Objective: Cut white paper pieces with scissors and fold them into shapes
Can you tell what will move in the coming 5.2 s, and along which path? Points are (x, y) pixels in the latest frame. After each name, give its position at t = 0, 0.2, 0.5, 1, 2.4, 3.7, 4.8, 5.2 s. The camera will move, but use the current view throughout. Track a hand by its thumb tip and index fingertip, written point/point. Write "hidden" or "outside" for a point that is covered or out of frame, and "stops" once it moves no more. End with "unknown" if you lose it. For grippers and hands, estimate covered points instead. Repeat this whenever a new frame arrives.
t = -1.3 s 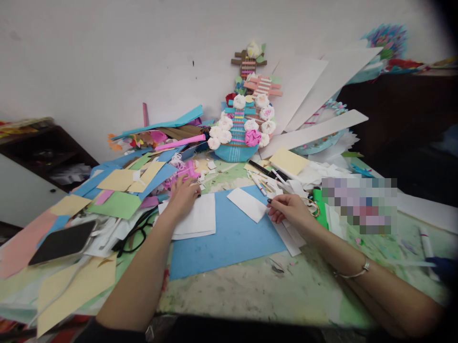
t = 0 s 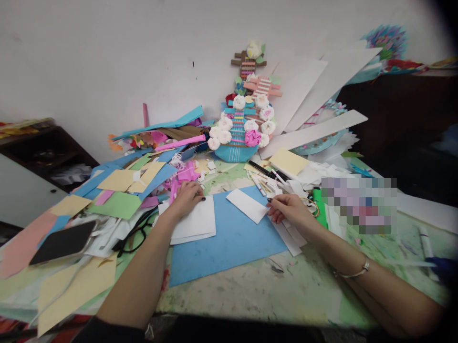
white tissue paper sheet: (195, 219) (195, 219) (195, 219) (234, 211) (253, 209) (256, 228) (256, 225) (258, 235)
left hand: (204, 197)/(202, 197) (202, 196)/(201, 197) (202, 195)/(202, 197) (218, 187)/(213, 190) (235, 199)/(235, 200) (249, 218)/(245, 201) (256, 219)/(249, 221) (260, 224)/(249, 231)
right hand: (266, 203)/(268, 209) (265, 202)/(268, 208) (265, 202)/(267, 209) (266, 224)/(251, 200) (273, 205)/(268, 203) (261, 218)/(253, 204) (258, 219)/(252, 207) (257, 220)/(258, 212)

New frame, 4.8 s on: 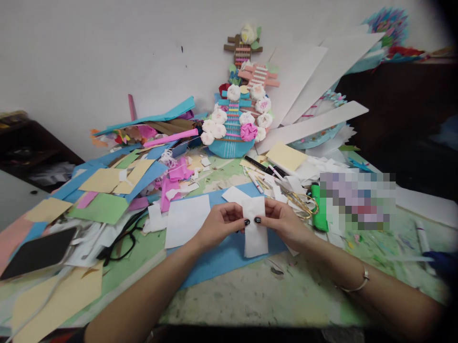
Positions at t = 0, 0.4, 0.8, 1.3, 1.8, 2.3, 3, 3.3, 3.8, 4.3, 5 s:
white tissue paper sheet: (255, 227) (257, 238) (259, 242) (263, 245) (265, 249) (255, 240) (250, 236) (247, 230) (243, 226) (239, 217) (248, 224)
left hand: (254, 220)/(246, 222) (259, 226)/(247, 234) (256, 221)/(249, 240) (249, 214)/(243, 233) (250, 215)/(250, 227) (247, 211)/(244, 219) (243, 206)/(241, 211) (238, 202)/(236, 208) (234, 199)/(231, 205) (228, 197)/(224, 201) (246, 218)/(244, 219)
right hand: (256, 220)/(249, 207) (256, 221)/(256, 212) (256, 219)/(257, 218) (261, 211)/(263, 214) (259, 213)/(266, 220) (251, 220)/(257, 226) (250, 227)/(260, 225) (250, 229)/(253, 225) (251, 233)/(251, 232) (253, 228)/(254, 227) (263, 210)/(264, 211)

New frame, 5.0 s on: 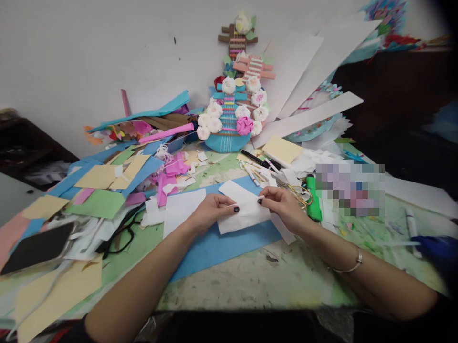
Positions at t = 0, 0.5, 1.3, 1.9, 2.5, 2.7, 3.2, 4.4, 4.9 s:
white tissue paper sheet: (243, 215) (248, 227) (241, 220) (244, 219) (241, 206) (233, 196) (234, 184) stops
white tissue paper sheet: (184, 212) (184, 212) (184, 212) (184, 212) (184, 212) (184, 212) (185, 217) (242, 196) (242, 196)
left hand: (241, 209)/(240, 211) (250, 220)/(247, 222) (240, 210)/(241, 212) (240, 208)/(241, 210) (223, 194)/(220, 200) (210, 179)/(211, 181) (194, 197)/(192, 193) (229, 197)/(226, 197) (221, 191)/(223, 190)
right hand: (257, 201)/(259, 202) (248, 218)/(249, 217) (257, 210)/(255, 210) (253, 209)/(252, 210) (256, 201)/(252, 200) (255, 199)/(248, 195) (258, 196)/(252, 190) (258, 197)/(258, 202) (266, 195)/(260, 193)

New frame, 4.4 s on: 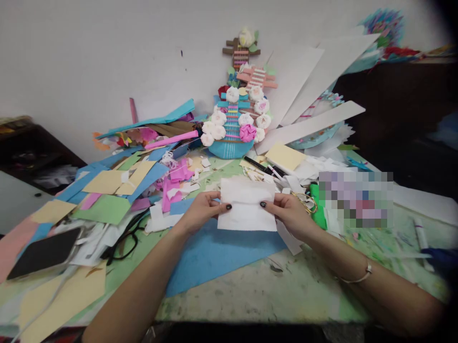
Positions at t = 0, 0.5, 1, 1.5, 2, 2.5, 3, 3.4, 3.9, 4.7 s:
white tissue paper sheet: (247, 205) (247, 206) (244, 207) (244, 209) (260, 238) (256, 231) (258, 232) (256, 229) (256, 230) (254, 235)
left hand: (233, 204)/(229, 205) (225, 199)/(227, 197) (224, 200)/(227, 197) (234, 204)/(228, 198) (251, 223)/(246, 207) (249, 217)/(244, 206) (251, 224)/(247, 208) (246, 223)/(243, 207) (245, 225)/(242, 209) (249, 224)/(245, 222)
right hand: (261, 205)/(262, 210) (270, 203)/(264, 201) (269, 206)/(264, 205) (275, 212)/(262, 206) (254, 228)/(248, 216) (256, 220)/(252, 211) (256, 220)/(251, 212) (257, 210)/(255, 215) (255, 234)/(250, 211) (257, 238)/(252, 220)

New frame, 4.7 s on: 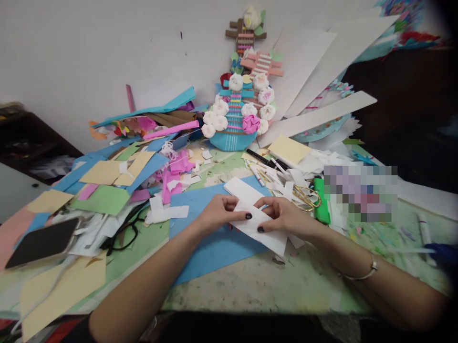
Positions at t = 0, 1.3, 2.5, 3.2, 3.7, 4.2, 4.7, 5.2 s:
white tissue paper sheet: (260, 228) (259, 223) (254, 228) (248, 224) (261, 232) (259, 230) (247, 198) (249, 195)
left hand: (252, 216)/(248, 215) (254, 217)/(250, 213) (248, 216)/(246, 216) (244, 212)/(242, 212) (241, 215)/(241, 217) (248, 214)/(248, 210) (239, 185)/(235, 188) (244, 179)/(240, 173)
right hand: (260, 231)/(254, 213) (262, 214)/(260, 218) (263, 220)/(264, 221) (263, 203)/(257, 204) (258, 221)/(259, 225) (256, 220)/(256, 225) (261, 202)/(259, 201) (287, 171)/(272, 174)

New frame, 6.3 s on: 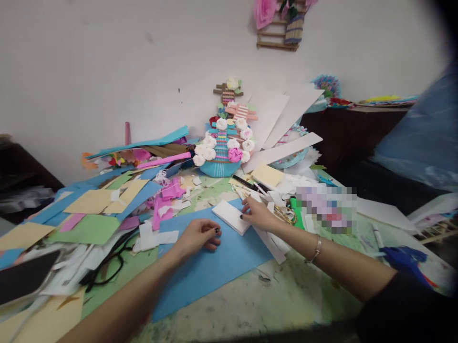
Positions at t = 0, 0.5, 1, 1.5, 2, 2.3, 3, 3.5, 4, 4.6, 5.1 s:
white tissue paper sheet: (232, 216) (224, 221) (223, 227) (209, 226) (209, 225) (216, 232) (203, 211) (206, 215) (211, 217) (216, 225) (214, 224)
gold-handled scissors: (281, 212) (281, 212) (281, 212) (281, 212) (271, 202) (272, 200) (251, 187) (240, 236) stops
left hand: (225, 229)/(219, 230) (221, 219)/(214, 215) (218, 221)/(213, 215) (219, 205)/(217, 207) (217, 209)/(217, 204) (220, 210)/(221, 207) (213, 193)/(212, 188) (210, 204)/(212, 202) (211, 207)/(214, 206) (225, 223)/(223, 216) (224, 222)/(224, 216)
right hand: (242, 215)/(240, 205) (230, 213)/(232, 209) (229, 209)/(231, 207) (219, 203)/(223, 205) (263, 203)/(264, 199) (273, 207)/(274, 201) (251, 188)/(243, 188) (245, 227)/(237, 251) (245, 232)/(237, 255) (246, 239)/(233, 252) (245, 239)/(238, 254)

